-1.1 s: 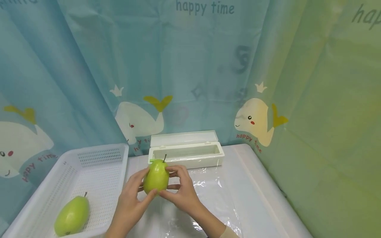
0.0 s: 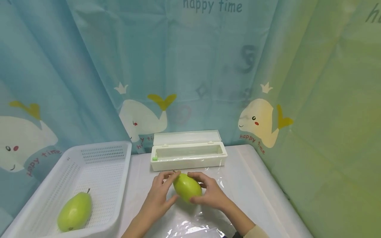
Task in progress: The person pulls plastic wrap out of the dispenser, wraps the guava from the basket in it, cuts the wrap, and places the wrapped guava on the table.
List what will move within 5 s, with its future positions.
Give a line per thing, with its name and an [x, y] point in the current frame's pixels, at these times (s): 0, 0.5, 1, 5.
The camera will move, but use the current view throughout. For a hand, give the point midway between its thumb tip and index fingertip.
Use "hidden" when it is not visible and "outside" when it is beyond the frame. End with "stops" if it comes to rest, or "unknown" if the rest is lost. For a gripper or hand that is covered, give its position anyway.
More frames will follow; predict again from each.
green guava: [188, 187] [195, 195] [200, 197] [200, 197]
clear plastic wrap sheet: [196, 206] [196, 206] [196, 206] [200, 197]
left hand: [180, 186] [192, 192] [198, 197] outside
right hand: [188, 187] [198, 193] [204, 195] [229, 210]

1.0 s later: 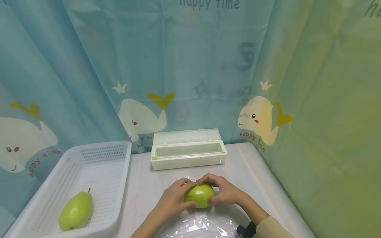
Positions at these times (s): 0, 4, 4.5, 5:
clear plastic wrap sheet: [199, 210] [195, 195] stops
left hand: [197, 195] outside unknown
right hand: [203, 194] [228, 209] [216, 187] [210, 181]

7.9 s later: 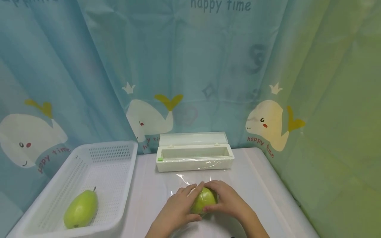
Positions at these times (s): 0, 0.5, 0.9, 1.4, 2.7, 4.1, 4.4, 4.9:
left hand: [202, 201] [189, 205] [187, 208] [191, 197] [184, 195] [204, 200] [204, 194] [198, 186]

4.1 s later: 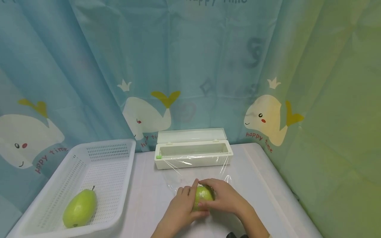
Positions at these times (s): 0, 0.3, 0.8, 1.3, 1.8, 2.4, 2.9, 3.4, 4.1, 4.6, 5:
green guava: [201, 198] [202, 196] [200, 193] [200, 192] [199, 191] [200, 190] [200, 187] [199, 184] [198, 183] [199, 182] [199, 179]
clear plastic wrap sheet: [198, 180] [198, 178] [197, 177] [198, 176] [198, 177] [198, 176] [198, 174] [198, 173] stops
left hand: [203, 197] [203, 191] [197, 183] [195, 180] [194, 176] [198, 192] [198, 190] [197, 186] [196, 185] [196, 181] [199, 181]
right hand: [198, 195] [202, 192] [201, 194] [201, 191] [201, 191] [201, 190] [202, 185] [207, 179] [210, 180] [203, 182] [204, 181]

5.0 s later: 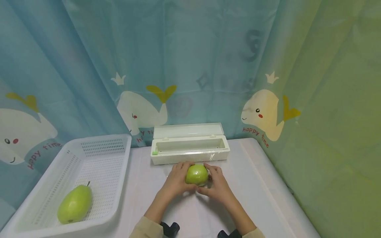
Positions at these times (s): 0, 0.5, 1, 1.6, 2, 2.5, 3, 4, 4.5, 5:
green guava: [196, 175] [195, 173] [194, 172] [192, 170] [191, 169] stops
left hand: [195, 177] [195, 172] [193, 172] [192, 169] [190, 167] [189, 168] [189, 165] [186, 165] [186, 165] [172, 162]
right hand: [200, 177] [201, 176] [204, 172] [194, 171] [194, 170] [193, 168] [195, 167] stops

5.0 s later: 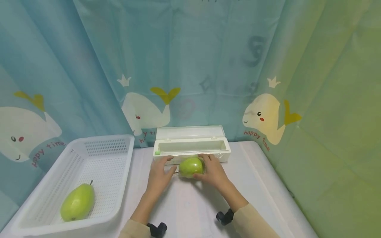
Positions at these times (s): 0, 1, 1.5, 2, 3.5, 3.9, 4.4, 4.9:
small green cutter slider: [157, 153] [157, 153] [157, 153] [158, 152] hidden hidden hidden [223, 150]
left hand: [174, 162] [159, 154] stops
right hand: [196, 166] [173, 150] [156, 150] [157, 153] [165, 155] [168, 154] [183, 152] [224, 150]

